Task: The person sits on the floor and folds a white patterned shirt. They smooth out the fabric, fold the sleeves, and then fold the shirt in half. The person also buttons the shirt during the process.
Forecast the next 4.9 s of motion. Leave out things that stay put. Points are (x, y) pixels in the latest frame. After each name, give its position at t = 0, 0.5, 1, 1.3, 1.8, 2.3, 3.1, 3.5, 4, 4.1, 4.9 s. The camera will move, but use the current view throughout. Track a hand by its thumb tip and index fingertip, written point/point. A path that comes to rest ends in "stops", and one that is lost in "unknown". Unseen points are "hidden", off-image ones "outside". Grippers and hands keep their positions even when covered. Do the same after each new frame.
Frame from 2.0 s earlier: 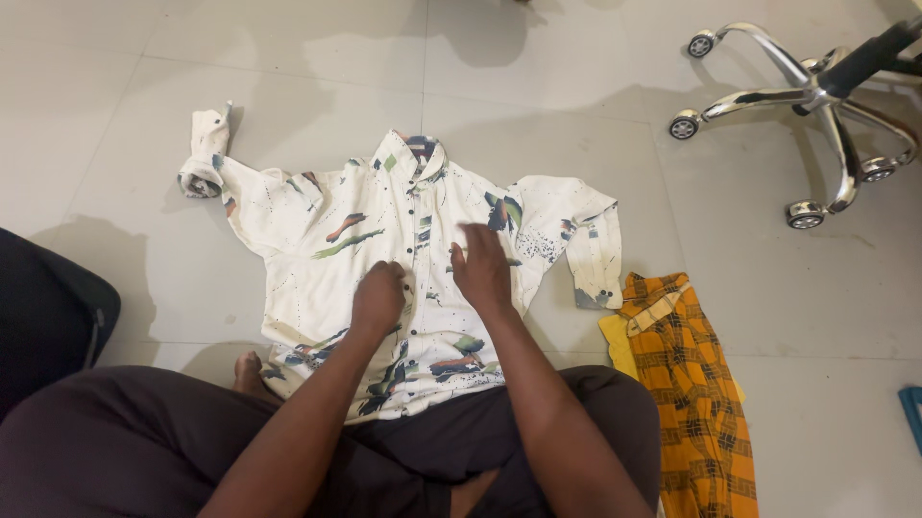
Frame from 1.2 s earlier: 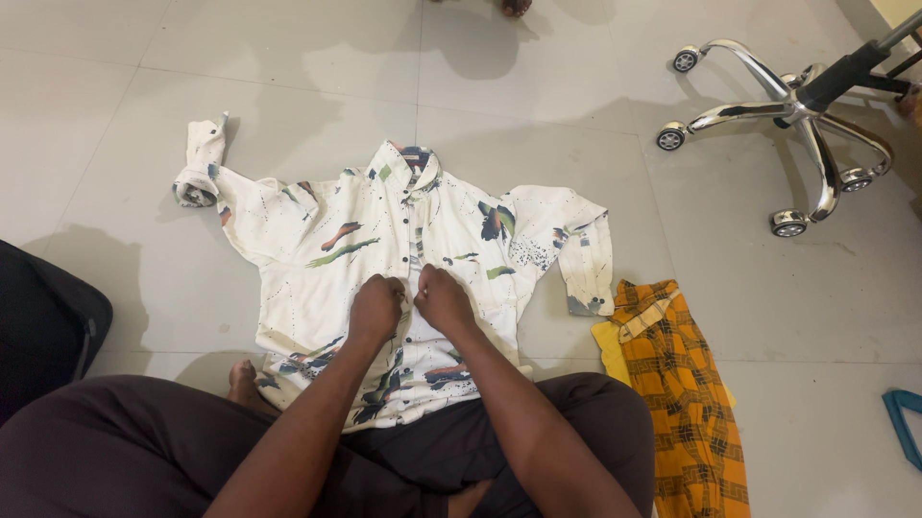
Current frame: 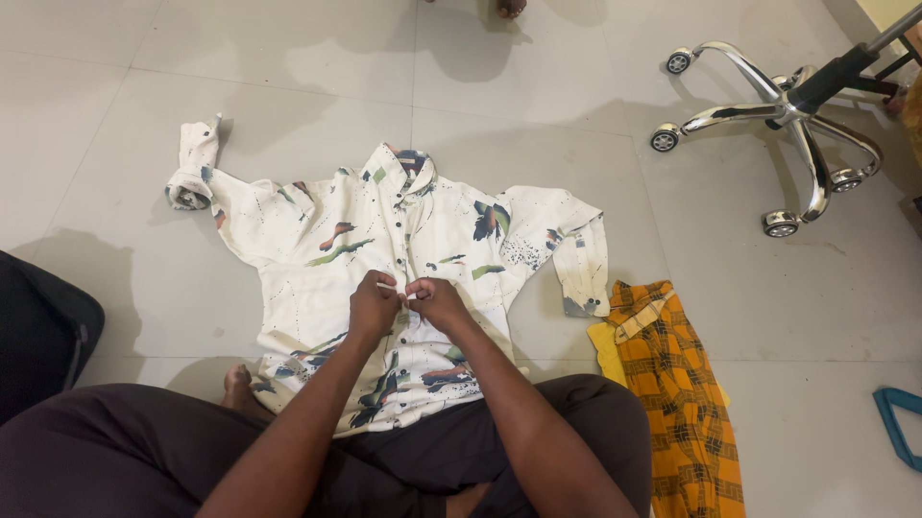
white patterned shirt: (401, 286) (403, 284) (403, 285) (403, 284) (402, 285) (402, 286) (402, 286) (402, 287) (406, 291) (409, 294) (407, 304)
left hand: (401, 296)/(390, 285) (403, 293)/(401, 287) (404, 297)/(403, 290) (400, 298)/(404, 291) (404, 297)/(403, 293) (403, 297)/(401, 293) (402, 294)/(398, 292) (401, 295)/(394, 286) (404, 309)/(381, 273) (406, 319)/(381, 280) (391, 311)/(382, 297)
right hand: (406, 302)/(406, 295) (417, 295)/(414, 280) (415, 294)/(420, 277) (415, 291)/(420, 279) (414, 292)/(420, 283) (419, 290)/(420, 281) (410, 298)/(413, 288) (412, 301)/(409, 294) (459, 297)/(489, 254) (464, 305)/(491, 263) (431, 297)/(439, 287)

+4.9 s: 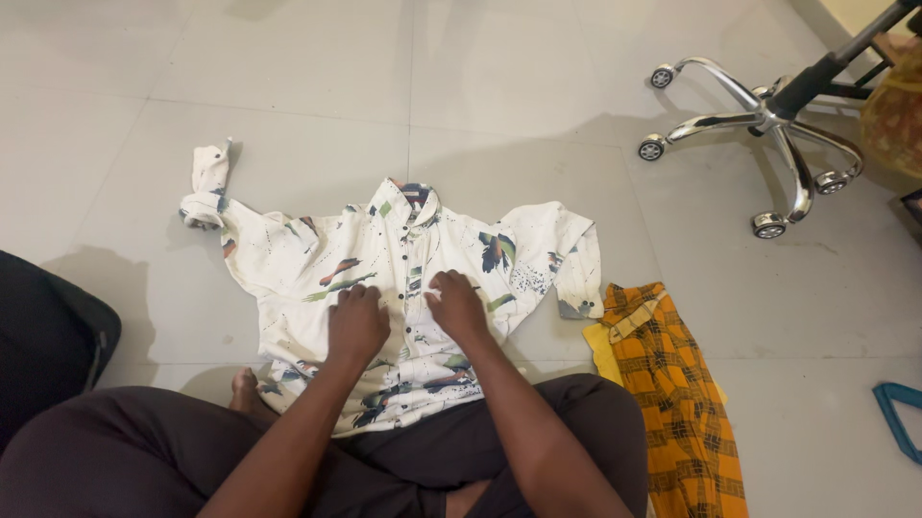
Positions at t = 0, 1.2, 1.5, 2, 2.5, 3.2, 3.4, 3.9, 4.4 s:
left hand: (386, 314)/(378, 300) (396, 300)/(397, 299) (393, 288)/(395, 286) (403, 292)/(388, 284) (395, 288)/(394, 283) (400, 299)/(394, 279) (398, 291)/(397, 279) stops
right hand: (425, 300)/(433, 290) (413, 294)/(418, 294) (422, 292)/(414, 286) (405, 293)/(401, 294) (412, 286)/(416, 274) stops

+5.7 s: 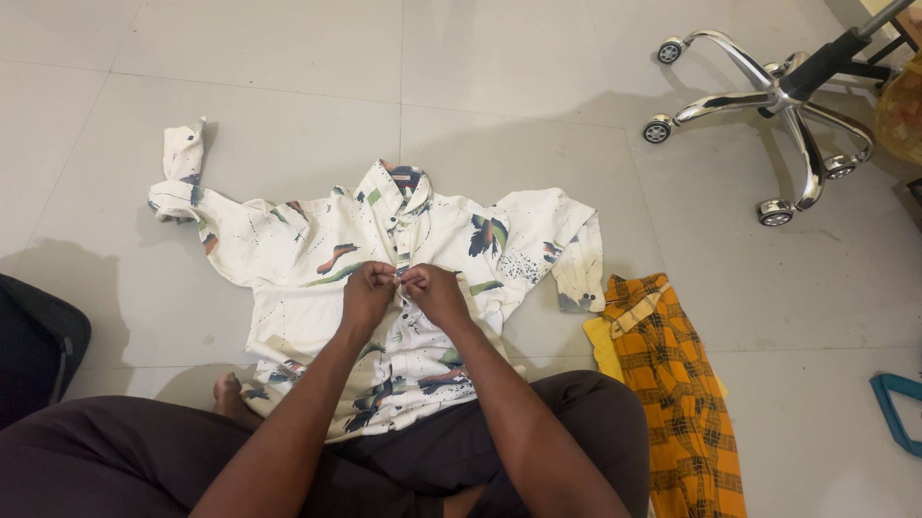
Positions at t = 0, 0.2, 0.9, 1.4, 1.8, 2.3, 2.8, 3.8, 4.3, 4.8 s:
right hand: (404, 287)/(403, 279) (411, 288)/(411, 272) (423, 284)/(432, 272) (413, 284)/(414, 277) (422, 285)/(410, 279) (409, 274)/(406, 277) (409, 280)/(406, 274) (406, 279)/(412, 264) stops

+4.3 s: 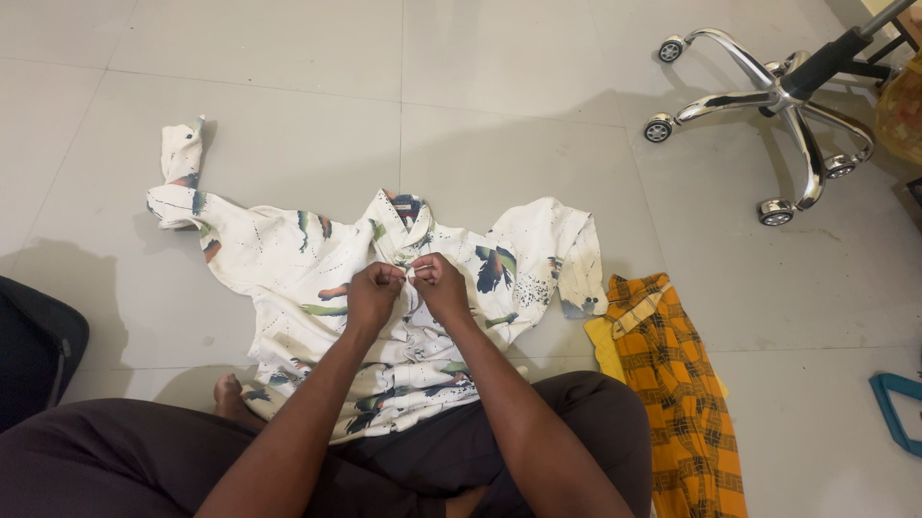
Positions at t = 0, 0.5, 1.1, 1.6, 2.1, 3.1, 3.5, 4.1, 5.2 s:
white patterned shirt: (405, 318) (405, 319) (405, 319) (405, 319) (405, 318) (415, 306) (365, 306) (371, 259) (387, 251)
left hand: (400, 281)/(400, 276) (402, 283)/(401, 279) (404, 279)/(402, 283) (398, 280)/(401, 285) (399, 281)/(401, 291) (401, 289)/(401, 261) (332, 250)/(302, 222) (297, 229)/(289, 223) (264, 303)/(269, 267)
right hand: (411, 280)/(415, 266) (415, 281)/(413, 268) (409, 282)/(412, 269) (407, 284)/(405, 276) (408, 286)/(409, 280) (529, 250)/(552, 231) (402, 389)/(397, 338) (480, 267)/(476, 255) (489, 295)/(488, 281)

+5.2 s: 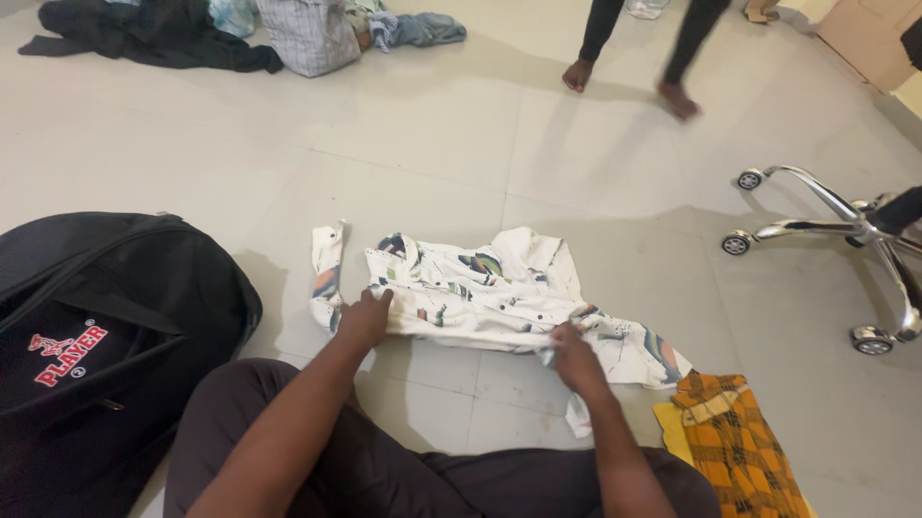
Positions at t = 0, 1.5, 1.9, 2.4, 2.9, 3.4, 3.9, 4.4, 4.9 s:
white patterned shirt: (475, 299) (505, 278) (489, 280) (502, 283) (503, 290) (507, 314) (490, 315) (490, 300) (488, 304)
left hand: (377, 323)/(386, 297) (438, 226)/(428, 177) (473, 380)/(488, 365) (465, 352)/(481, 329) (380, 307)/(398, 302) (398, 366)/(395, 366) (396, 345)/(394, 299) (390, 314)/(365, 308) (369, 333)/(363, 335)
right hand: (555, 351)/(555, 340) (636, 323)/(648, 324) (592, 355)/(610, 348) (653, 324)/(650, 319) (643, 343)/(652, 334) (657, 369)/(673, 378) (594, 329)/(616, 313) (547, 319)/(554, 298) (547, 319)/(552, 296)

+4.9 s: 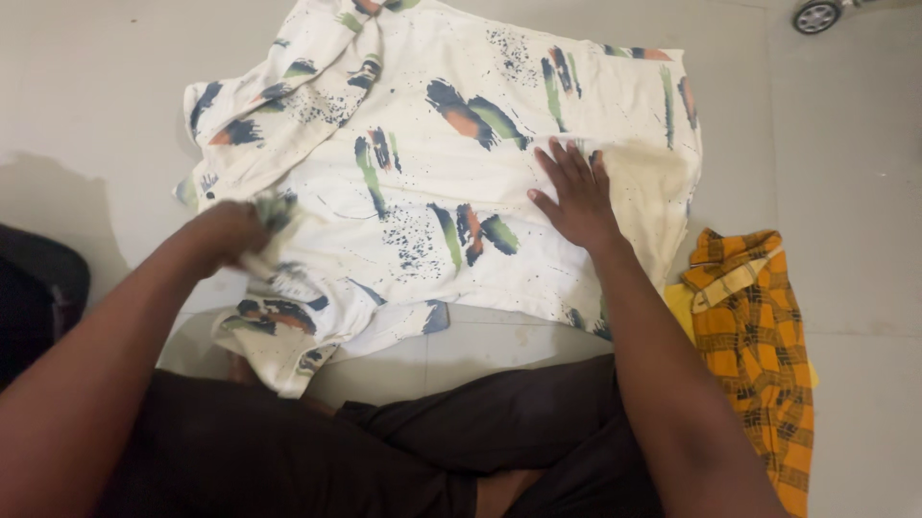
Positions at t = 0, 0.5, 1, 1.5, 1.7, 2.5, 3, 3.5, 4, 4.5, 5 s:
white patterned shirt: (444, 176) (452, 194) (459, 190) (449, 178) (448, 177) (448, 183) (455, 187) (468, 194) (465, 208) (445, 190) (448, 193)
left hand: (272, 238)/(266, 238) (265, 284)/(244, 281) (236, 159)/(224, 147) (261, 88)/(236, 44) (291, 125)/(265, 59) (312, 180)/(292, 135) (348, 301)/(340, 259) (360, 346)/(361, 272) (318, 307)/(326, 298) (276, 236)/(247, 244) (272, 250)/(252, 248)
right hand: (534, 193)/(542, 154) (535, 210)/(534, 173) (537, 204)/(537, 173) (534, 199)/(531, 168) (539, 194)/(541, 163) (562, 180)/(578, 145) (554, 325)/(561, 297) (607, 295)/(597, 277) (616, 323)/(605, 319) (643, 257)/(664, 269) (648, 299)/(665, 264)

